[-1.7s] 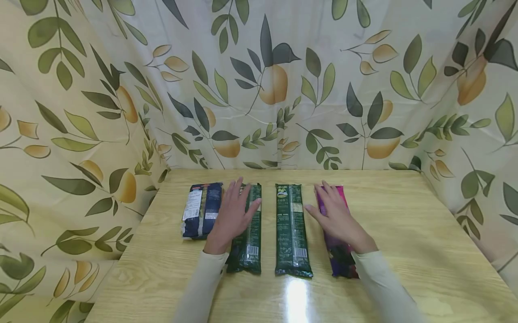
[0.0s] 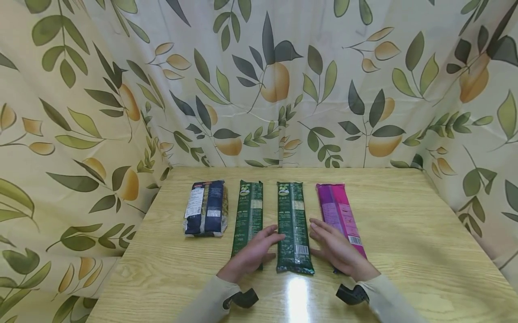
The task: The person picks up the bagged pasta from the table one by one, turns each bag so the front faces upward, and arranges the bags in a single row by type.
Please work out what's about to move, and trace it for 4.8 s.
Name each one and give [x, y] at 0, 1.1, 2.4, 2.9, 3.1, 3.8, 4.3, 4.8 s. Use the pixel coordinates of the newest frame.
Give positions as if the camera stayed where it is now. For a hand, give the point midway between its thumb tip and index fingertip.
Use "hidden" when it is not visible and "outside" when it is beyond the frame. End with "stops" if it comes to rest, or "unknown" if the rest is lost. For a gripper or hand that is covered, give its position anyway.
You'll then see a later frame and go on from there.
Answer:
green Olivoila spaghetti bag: [293, 225] [293, 225] [294, 226] [294, 227] [295, 227] [297, 229] [303, 229] [310, 228]
left hand: [289, 229] [291, 231] [292, 231] [293, 234] [292, 235] [296, 234] [304, 234] [312, 233]

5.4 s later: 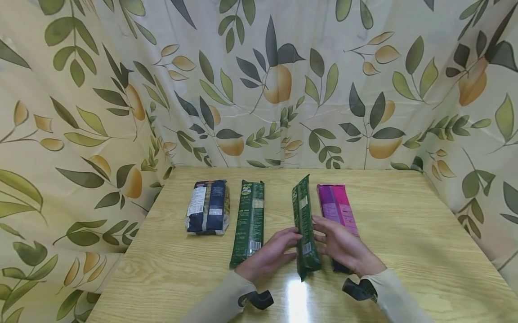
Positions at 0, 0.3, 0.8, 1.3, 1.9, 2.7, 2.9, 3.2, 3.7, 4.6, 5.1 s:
green Olivoila spaghetti bag: [305, 225] [302, 224] [289, 225] [288, 225] [288, 226] [289, 224] stops
left hand: [310, 232] [309, 232] [305, 232] [302, 231] [302, 231] stops
right hand: [321, 216] [315, 217] [302, 222] [301, 221] [311, 218] [309, 220] [308, 220] [309, 220] [312, 220] stops

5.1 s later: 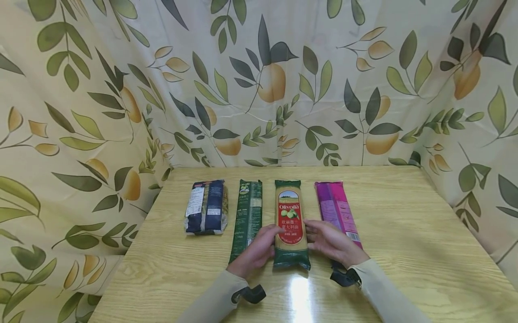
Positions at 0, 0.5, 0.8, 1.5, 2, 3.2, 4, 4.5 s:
left hand: [296, 227] [298, 229] [297, 229] [297, 231] [285, 222] [315, 196] [338, 214] [346, 222]
right hand: [311, 220] [311, 220] [308, 221] [309, 221] [323, 212] [366, 184] [363, 194] [361, 196]

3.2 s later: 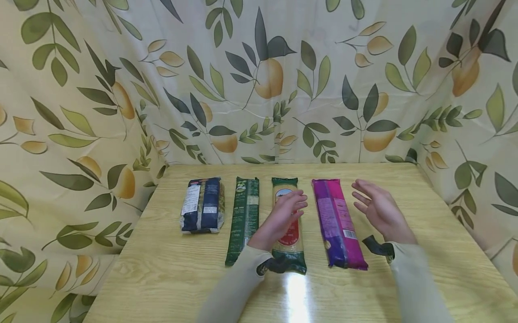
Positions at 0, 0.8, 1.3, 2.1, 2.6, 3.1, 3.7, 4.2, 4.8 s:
left hand: [312, 194] [335, 211] [343, 219] stops
right hand: [364, 181] [360, 192] [359, 193] [358, 194] [350, 196] [354, 195] [359, 192] [355, 189] [345, 190]

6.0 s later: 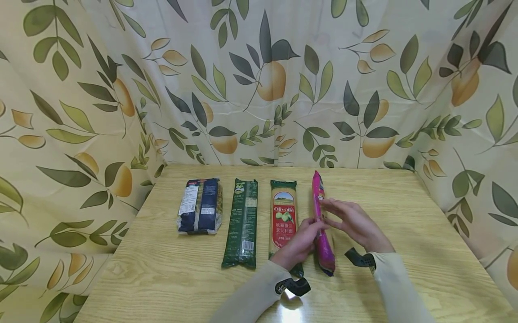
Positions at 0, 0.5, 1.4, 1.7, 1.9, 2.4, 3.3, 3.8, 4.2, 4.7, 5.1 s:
right hand: [335, 199] [335, 200] [339, 201] [340, 202] [341, 203] [339, 208] [340, 210] [347, 207] [347, 206] [344, 206] [343, 205]

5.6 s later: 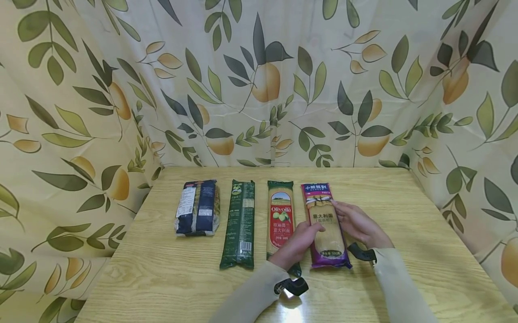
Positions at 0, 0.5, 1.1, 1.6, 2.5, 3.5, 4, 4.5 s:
left hand: [334, 226] [335, 225] [334, 222] [323, 211] [290, 191] [234, 196] [234, 210] [236, 221]
right hand: [338, 201] [339, 201] [340, 201] [343, 199] [339, 174] [289, 186] [277, 197] [266, 210]

